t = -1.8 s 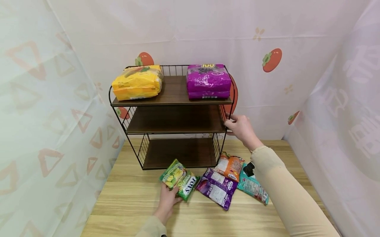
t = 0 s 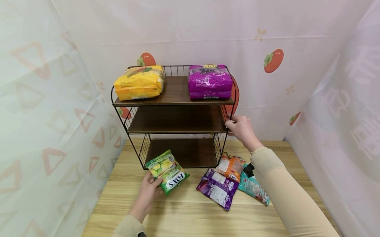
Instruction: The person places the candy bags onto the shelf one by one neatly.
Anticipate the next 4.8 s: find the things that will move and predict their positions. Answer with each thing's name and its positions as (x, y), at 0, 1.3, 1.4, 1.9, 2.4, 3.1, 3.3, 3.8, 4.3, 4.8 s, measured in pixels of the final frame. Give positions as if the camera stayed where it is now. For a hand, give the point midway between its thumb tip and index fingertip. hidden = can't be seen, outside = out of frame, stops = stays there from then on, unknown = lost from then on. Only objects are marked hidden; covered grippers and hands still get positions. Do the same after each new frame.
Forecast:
green Fox's candy bag: (167, 172) (165, 163) (165, 163) (166, 163) (165, 164) (157, 155) (154, 152) (148, 146) (146, 141) (150, 139)
left hand: (157, 174) (152, 166) (152, 166) (153, 165) (151, 166) (147, 161) (145, 157) (141, 150) (140, 144) (140, 142)

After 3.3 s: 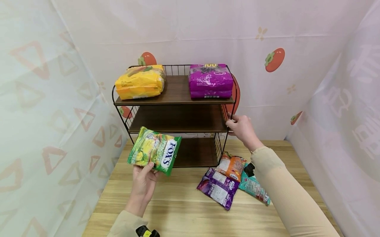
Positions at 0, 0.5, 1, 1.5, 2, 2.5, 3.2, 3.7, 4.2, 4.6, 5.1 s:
green Fox's candy bag: (154, 151) (148, 145) (146, 140) (150, 139) (154, 139) (153, 135) (149, 126) (151, 124) (149, 123) (148, 121) (147, 120)
left hand: (146, 156) (142, 150) (141, 143) (141, 141) (134, 141) (142, 139) (143, 133) (146, 137) (148, 133) stops

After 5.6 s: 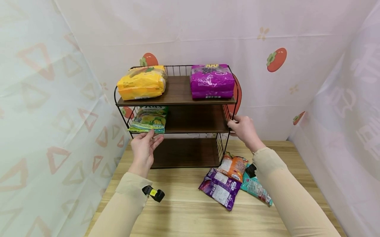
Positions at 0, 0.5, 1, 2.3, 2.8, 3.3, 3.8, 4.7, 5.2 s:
left hand: (149, 130) (150, 129) (150, 129) (124, 125) (125, 116) (125, 115) (126, 119) stops
right hand: (227, 118) (227, 118) (228, 118) (228, 118) (228, 118) (227, 118) (228, 118) (229, 125) (230, 149)

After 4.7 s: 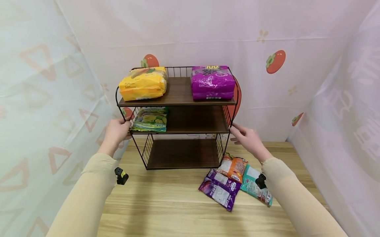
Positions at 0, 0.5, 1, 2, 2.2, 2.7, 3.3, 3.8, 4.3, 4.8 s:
right hand: (229, 126) (230, 149) (228, 164) (223, 180) (223, 181) (221, 183) (220, 183) (219, 182) (216, 179) (210, 177)

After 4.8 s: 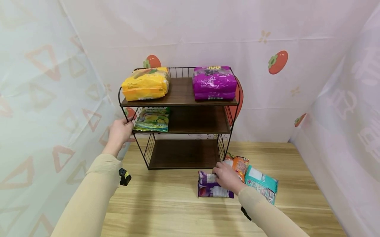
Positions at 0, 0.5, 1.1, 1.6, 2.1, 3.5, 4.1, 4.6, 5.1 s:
purple Fox's berries candy bag: (216, 185) (210, 189) (218, 184) (228, 186) (234, 185) (222, 196) (219, 192) (216, 187) (214, 181)
right hand: (211, 177) (209, 180) (219, 181) (224, 179) (234, 178) (225, 189) (221, 186) (219, 180) (218, 175)

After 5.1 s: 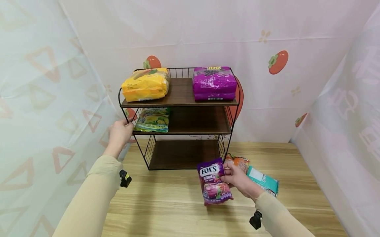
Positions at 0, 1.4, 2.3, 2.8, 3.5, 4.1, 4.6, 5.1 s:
purple Fox's berries candy bag: (214, 182) (211, 163) (211, 148) (211, 140) (208, 134) (205, 126) stops
right hand: (218, 176) (217, 157) (219, 142) (220, 135) (221, 129) (220, 125) (206, 134) (199, 137)

